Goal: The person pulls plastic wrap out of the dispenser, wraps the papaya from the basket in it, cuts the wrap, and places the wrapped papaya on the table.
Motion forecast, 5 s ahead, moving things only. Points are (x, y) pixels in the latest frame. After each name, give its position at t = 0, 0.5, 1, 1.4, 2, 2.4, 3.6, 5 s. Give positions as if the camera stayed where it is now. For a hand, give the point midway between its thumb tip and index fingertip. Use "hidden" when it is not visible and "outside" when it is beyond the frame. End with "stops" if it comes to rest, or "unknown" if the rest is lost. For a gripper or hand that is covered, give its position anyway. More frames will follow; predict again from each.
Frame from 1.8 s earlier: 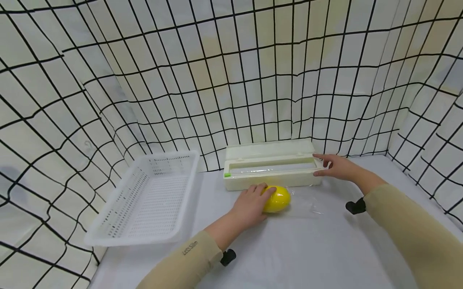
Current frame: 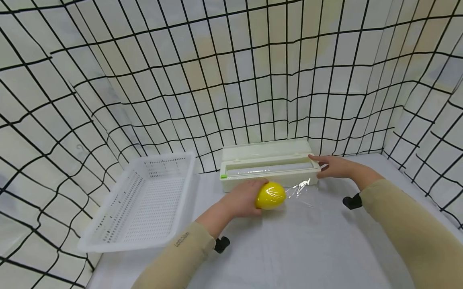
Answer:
yellow papaya: (267, 196) (265, 186) (265, 168) (263, 157) (261, 146) (261, 145) (269, 221) (267, 220)
sheet of clear plastic wrap: (277, 190) (274, 181) (274, 167) (271, 159) (269, 154) (269, 154) (272, 208) (273, 208)
left hand: (256, 195) (254, 184) (254, 166) (253, 152) (250, 142) (249, 142) (258, 218) (253, 212)

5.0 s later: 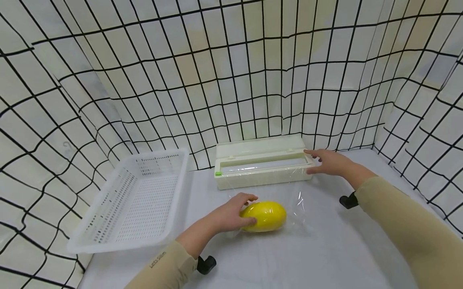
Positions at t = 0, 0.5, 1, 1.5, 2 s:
yellow papaya: (263, 217) (262, 209) stops
right hand: (296, 161) (301, 160) (291, 158) (285, 162) (280, 163)

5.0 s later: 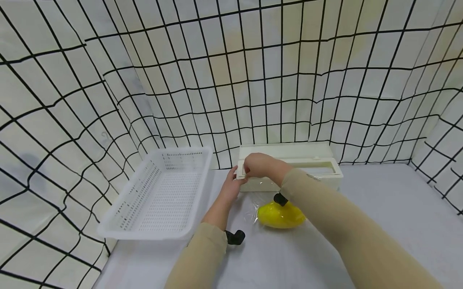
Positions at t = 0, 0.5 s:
green slide cutter: (247, 175) (272, 175)
right hand: (239, 176) (262, 174)

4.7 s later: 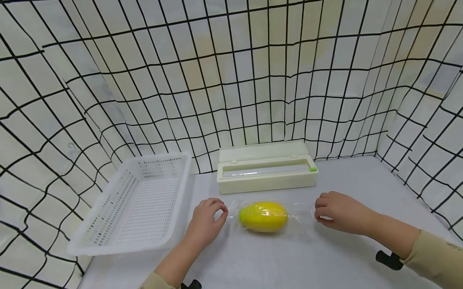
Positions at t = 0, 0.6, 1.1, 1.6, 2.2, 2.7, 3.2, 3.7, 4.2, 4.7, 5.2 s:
yellow papaya: (264, 217) (264, 217) (264, 217) (264, 217) (268, 215) (272, 214) (272, 213) (272, 211) stops
sheet of clear plastic wrap: (271, 217) (270, 220) (271, 220) (271, 220) (275, 222) (277, 225) (278, 226) (277, 224) (277, 223) (273, 216) (272, 214)
left hand: (218, 213) (218, 215) (216, 228) (235, 232) (245, 212) (251, 205) (248, 205) (257, 245) (264, 247) (258, 230) (253, 218)
right hand: (309, 221) (306, 225) (296, 207) (258, 200) (262, 205) (269, 207) (273, 204) (289, 237) (287, 248) (278, 224) (276, 215)

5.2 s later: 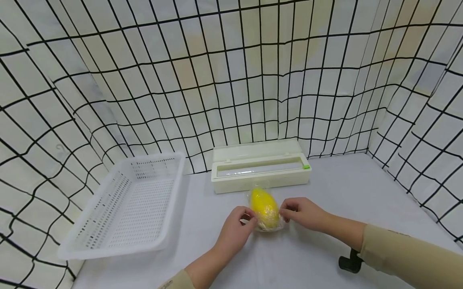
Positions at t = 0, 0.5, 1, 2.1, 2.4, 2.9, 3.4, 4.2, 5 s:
sheet of clear plastic wrap: (266, 212) (265, 212) (266, 212) (266, 211) (266, 212) (266, 211) (265, 209) (269, 203) (271, 206)
left hand: (247, 217) (246, 215) (247, 215) (247, 210) (252, 215) (254, 216) (244, 209) (238, 199) (252, 204)
right hand: (270, 213) (268, 216) (270, 218) (267, 203) (256, 190) (255, 194) (264, 194) (272, 202) (273, 211)

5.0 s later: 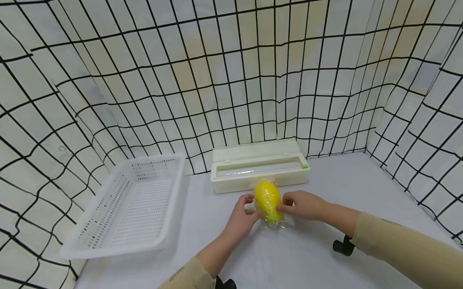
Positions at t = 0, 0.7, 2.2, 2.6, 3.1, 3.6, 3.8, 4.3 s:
left hand: (251, 203) (259, 231) (254, 225) (257, 224) (257, 221) (256, 216) (255, 212) (254, 210)
right hand: (272, 210) (262, 198) (281, 218) (279, 225) (279, 222) (275, 215) (273, 211) (272, 207)

